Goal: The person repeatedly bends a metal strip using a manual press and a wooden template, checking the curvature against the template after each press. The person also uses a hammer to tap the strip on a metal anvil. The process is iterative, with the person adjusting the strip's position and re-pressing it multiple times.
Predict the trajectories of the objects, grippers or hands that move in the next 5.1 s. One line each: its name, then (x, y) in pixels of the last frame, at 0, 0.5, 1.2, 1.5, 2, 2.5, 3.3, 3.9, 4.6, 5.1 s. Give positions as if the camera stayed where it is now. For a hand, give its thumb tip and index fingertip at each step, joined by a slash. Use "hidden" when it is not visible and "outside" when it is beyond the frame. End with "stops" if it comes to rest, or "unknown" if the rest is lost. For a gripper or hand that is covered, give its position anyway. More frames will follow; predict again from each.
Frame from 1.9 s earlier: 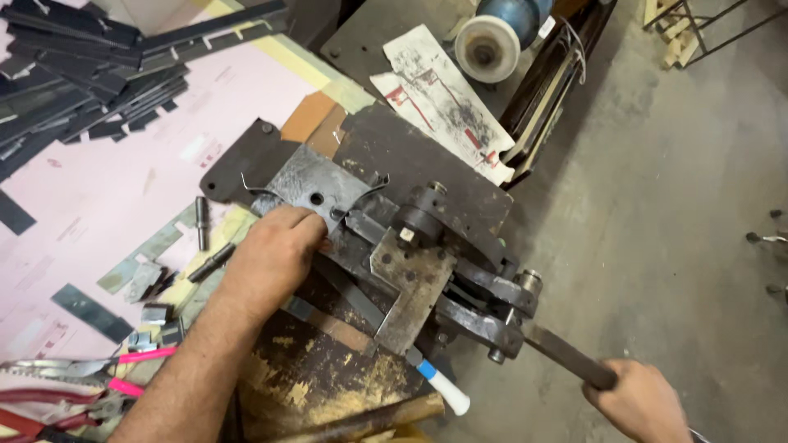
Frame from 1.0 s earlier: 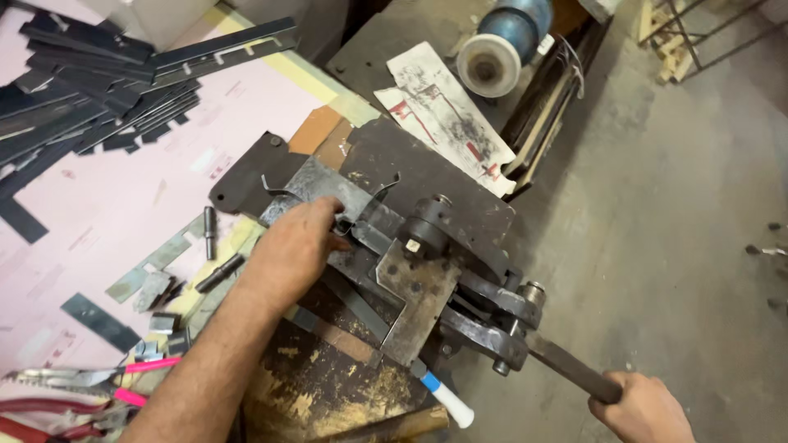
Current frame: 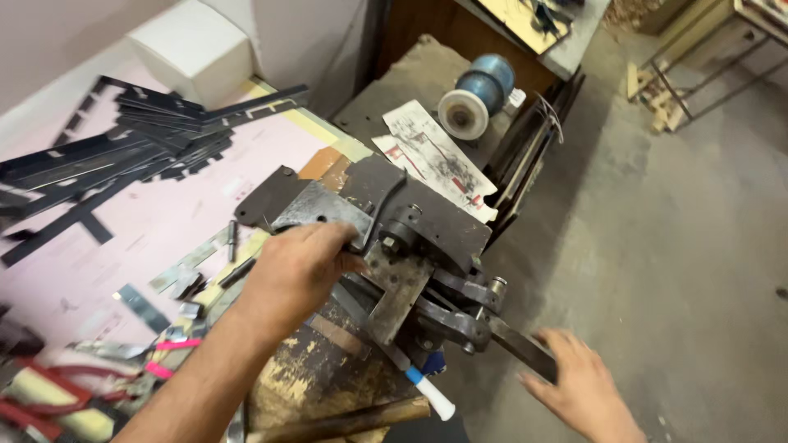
bent steel strip: (362, 244) outside outside outside outside outside outside outside outside outside
long steel press lever: (554, 370) (543, 329) stops
left hand: (358, 258)/(353, 237) outside outside outside outside outside outside outside outside outside
right hand: (523, 373)/(537, 329) outside outside outside outside outside outside outside outside outside

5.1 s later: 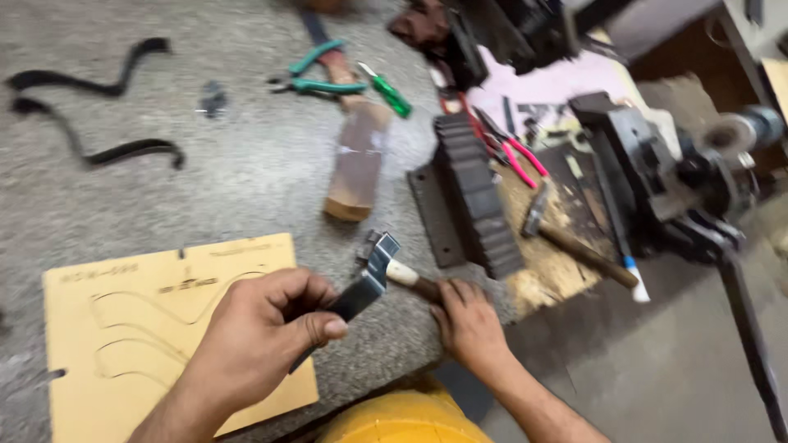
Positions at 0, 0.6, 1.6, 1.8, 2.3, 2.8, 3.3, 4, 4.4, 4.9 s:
bent steel strip: (342, 308) (631, 251) (707, 293) (705, 292) (702, 292) (694, 292) outside outside (159, 363) (183, 373)
hammer with white-taped handle: (409, 278) (604, 362) (737, 314) (757, 321) (745, 319) (720, 323) (689, 328) (433, 326) (432, 317) (432, 317)
left hand: (342, 325)/(338, 312) (620, 270)/(617, 256) (713, 284)/(704, 285) (712, 282)/(703, 283) (710, 281)/(700, 282) (702, 284)/(693, 284) (784, 226)/(771, 205) outside/(203, 440) (191, 413)/(168, 363) (183, 391)/(186, 368)
right hand: (432, 309)/(437, 280) (634, 391)/(620, 366) (758, 341)/(766, 318) (768, 340)/(781, 318) (766, 339)/(772, 318) (752, 350)/(750, 328) (724, 356)/(735, 323) (490, 361)/(474, 328) (402, 386)/(395, 359) (308, 353)/(300, 329)

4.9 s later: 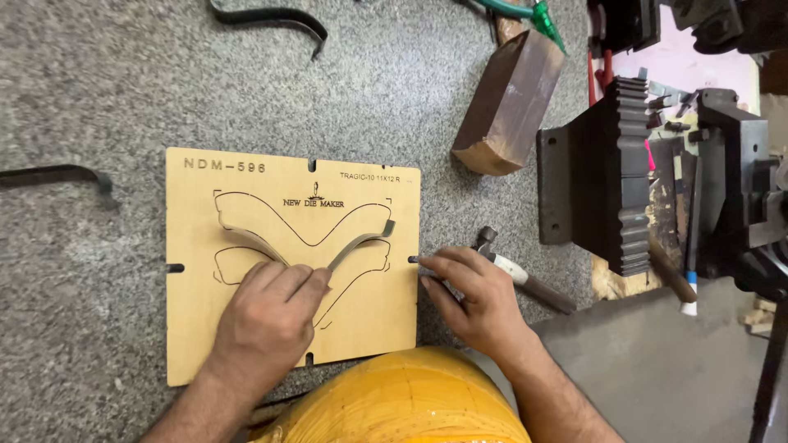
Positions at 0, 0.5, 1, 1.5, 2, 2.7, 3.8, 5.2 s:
bent steel strip: (315, 273) (318, 264) (308, 280) (308, 283) (313, 286) (311, 283) (327, 283) (734, 171)
long steel press lever: (772, 363) (772, 363) hidden hidden hidden hidden hidden outside
left hand: (313, 289)/(320, 269) (305, 294)/(325, 264) (299, 293)/(287, 241) (263, 279)/(259, 232) (261, 267)/(245, 249) (309, 315)/(293, 270) (291, 294)/(305, 288) (726, 177)/(735, 175)
right hand: (427, 280)/(425, 258) (385, 248)/(372, 222) (380, 243)/(356, 235) (379, 247)/(356, 239) (372, 247)/(357, 242) (375, 244)/(354, 238) (395, 248)/(370, 226) (759, 348)/(768, 359)

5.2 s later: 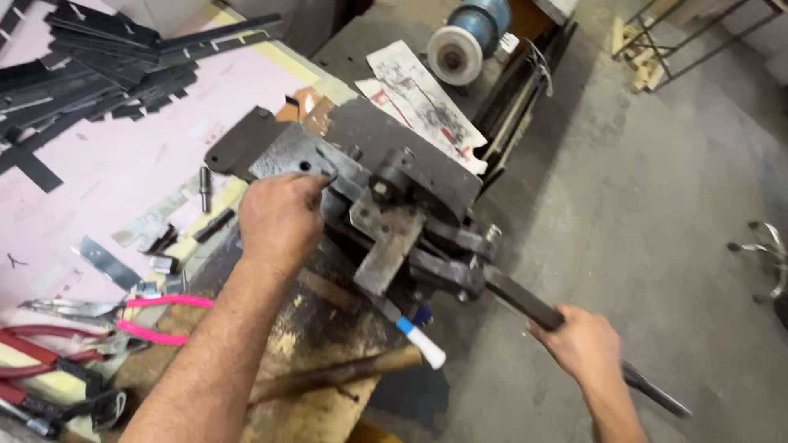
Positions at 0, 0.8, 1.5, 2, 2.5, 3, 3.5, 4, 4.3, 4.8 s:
bent steel strip: (318, 182) (330, 172) (271, 208) outside outside outside outside outside outside outside
long steel press lever: (579, 337) (597, 350) (548, 333) (524, 387) stops
left hand: (311, 200)/(327, 183) (323, 195)/(340, 179) (310, 218)/(314, 206) outside outside outside outside outside outside outside
right hand: (525, 326)/(548, 324) (559, 344)/(566, 345) (505, 319)/(528, 291) outside outside outside outside outside outside outside

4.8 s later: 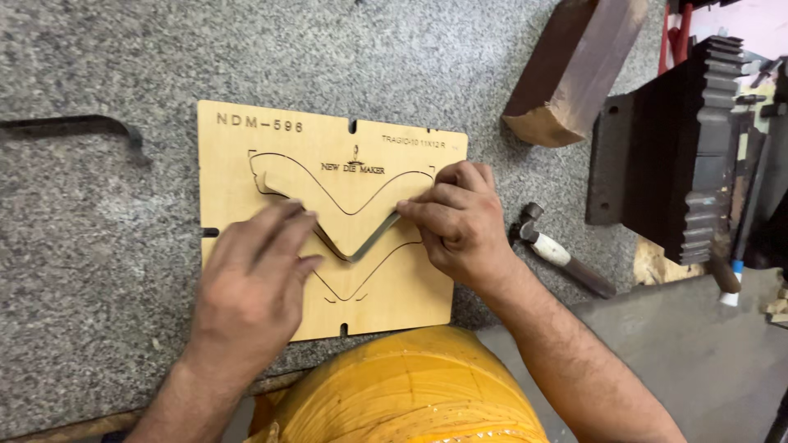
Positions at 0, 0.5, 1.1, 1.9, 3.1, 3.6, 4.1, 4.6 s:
bent steel strip: (351, 257) (346, 257) (345, 259) (353, 258) (687, 154) (688, 154) (691, 160) (692, 165)
hammer with white-taped handle: (555, 252) (555, 252) (555, 252) (555, 252) (684, 361) (716, 260) (749, 223) (709, 217)
left hand: (319, 260)/(312, 219) (344, 253)/(304, 244) (330, 242)/(302, 244) (304, 246)/(292, 232) (698, 153)/(684, 151) (698, 154)/(684, 154) (705, 166)/(682, 171) (701, 166)/(685, 174)
right hand: (417, 214)/(402, 207) (408, 217)/(394, 208) (406, 217)/(394, 206) (417, 216)/(404, 207) (696, 372)/(711, 354) (716, 309)/(714, 281) (753, 263)/(784, 225) (714, 260)/(731, 222)

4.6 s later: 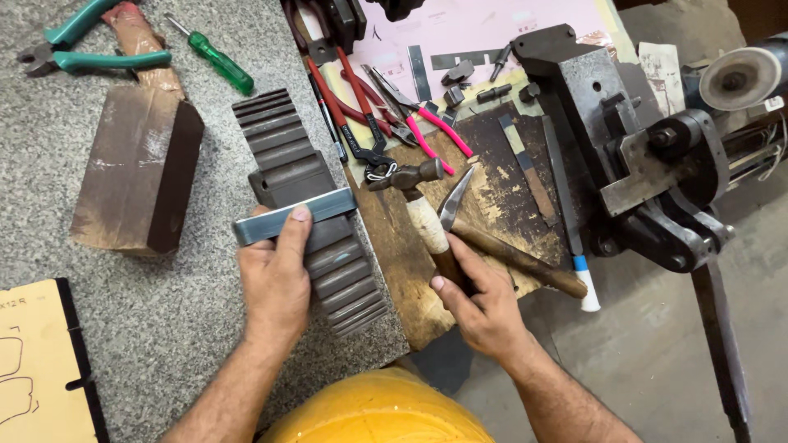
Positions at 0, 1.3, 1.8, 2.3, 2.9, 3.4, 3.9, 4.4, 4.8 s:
bent steel strip: (295, 215) (306, 207) (313, 207) (312, 208) (314, 210) (299, 301) outside outside outside
hammer with white-taped handle: (431, 234) (458, 252) (433, 235) (426, 234) (430, 221) (523, 263) (266, 337) (268, 320) (268, 320)
left hand: (299, 215)/(304, 224) (312, 207)/(318, 219) (319, 206)/(327, 222) (320, 206)/(325, 225) (319, 206)/(324, 226) (294, 301)/(309, 309) outside outside outside
right hand: (438, 282)/(443, 234) (464, 303)/(477, 249) (454, 281)/(452, 227) (454, 281)/(448, 229) (455, 274)/(450, 213) (489, 322)/(515, 265) (281, 397)/(280, 353) outside outside

